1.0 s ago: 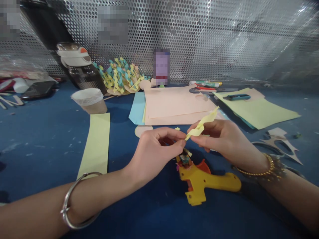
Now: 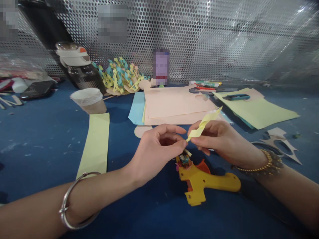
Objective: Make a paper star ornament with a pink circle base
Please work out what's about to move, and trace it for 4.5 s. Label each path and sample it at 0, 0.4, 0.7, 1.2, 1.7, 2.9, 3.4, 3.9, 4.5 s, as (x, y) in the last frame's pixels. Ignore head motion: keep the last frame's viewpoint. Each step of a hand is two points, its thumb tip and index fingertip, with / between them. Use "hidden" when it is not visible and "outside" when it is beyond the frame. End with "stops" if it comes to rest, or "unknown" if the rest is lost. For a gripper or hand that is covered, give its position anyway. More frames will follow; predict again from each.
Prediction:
yellow paper spiral on a stem: (203, 124) (196, 122) (195, 116) (198, 118) (196, 120) (190, 125) (190, 119) (192, 122) (193, 123)
left hand: (188, 141)/(185, 134) (187, 138)/(182, 131) (185, 136)/(180, 129) (188, 138)/(181, 128) (178, 129)/(182, 123) (198, 123)/(193, 114) (199, 103)/(194, 105) (199, 105)/(193, 107) (197, 106)/(193, 108)
right hand: (188, 139)/(189, 141) (189, 137)/(190, 141) (195, 126)/(194, 128) (196, 123)/(201, 134) (194, 125)/(199, 136) (189, 133)/(190, 137) (196, 126)/(199, 127) (191, 131)/(193, 132) (192, 133)/(192, 135)

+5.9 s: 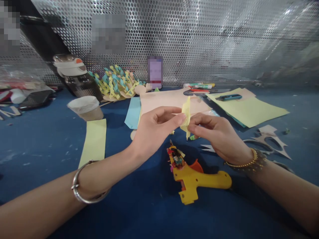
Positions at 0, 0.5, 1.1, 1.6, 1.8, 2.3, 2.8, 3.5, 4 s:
yellow paper spiral on a stem: (186, 117) (188, 115) (193, 111) (192, 111) (193, 111) (187, 115) (184, 117) (173, 115) (174, 108)
left hand: (186, 116)/(183, 112) (180, 112)/(180, 109) (186, 129)/(185, 115) (192, 133)/(184, 115) (189, 129)/(185, 115) (192, 129)/(187, 119) (192, 130)/(185, 127) (183, 117)/(178, 124) (177, 116)/(180, 121)
right hand: (187, 127)/(190, 131) (187, 125)/(189, 128) (192, 118)/(193, 123) (191, 120)/(193, 124) (191, 120)/(193, 125) (188, 127)/(189, 129) (188, 128)/(188, 131) (186, 134)/(189, 132) (189, 124)/(192, 129)

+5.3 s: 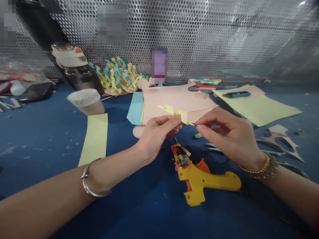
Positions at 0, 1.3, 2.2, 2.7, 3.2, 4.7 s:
right hand: (198, 128)/(198, 129) (197, 127)/(194, 128) (195, 127)/(192, 129) stops

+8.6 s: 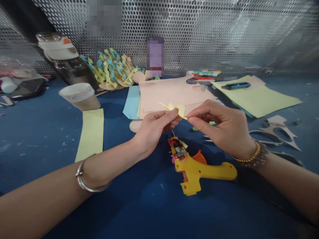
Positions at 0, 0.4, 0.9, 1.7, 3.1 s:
yellow paper spiral on a stem: (174, 110) (175, 110) (175, 109) (175, 109) (132, 117)
left hand: (181, 111)/(182, 121) (181, 110)/(182, 122) (180, 109)/(182, 122) (182, 111)/(182, 122) (134, 128)/(127, 136)
right hand: (189, 120)/(187, 120) (190, 121)/(188, 122) (189, 122)/(188, 120) (187, 122)/(187, 121) (191, 134)/(186, 132)

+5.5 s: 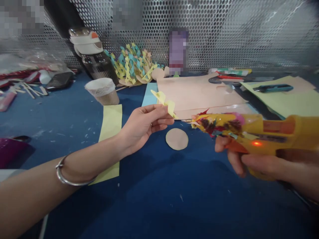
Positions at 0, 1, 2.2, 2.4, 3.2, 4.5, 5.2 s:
yellow hot glue gun: (257, 135) (239, 132) (237, 132) (237, 131) stops
right hand: (234, 153)/(223, 150) (219, 133)/(221, 156) (218, 133)/(225, 159) stops

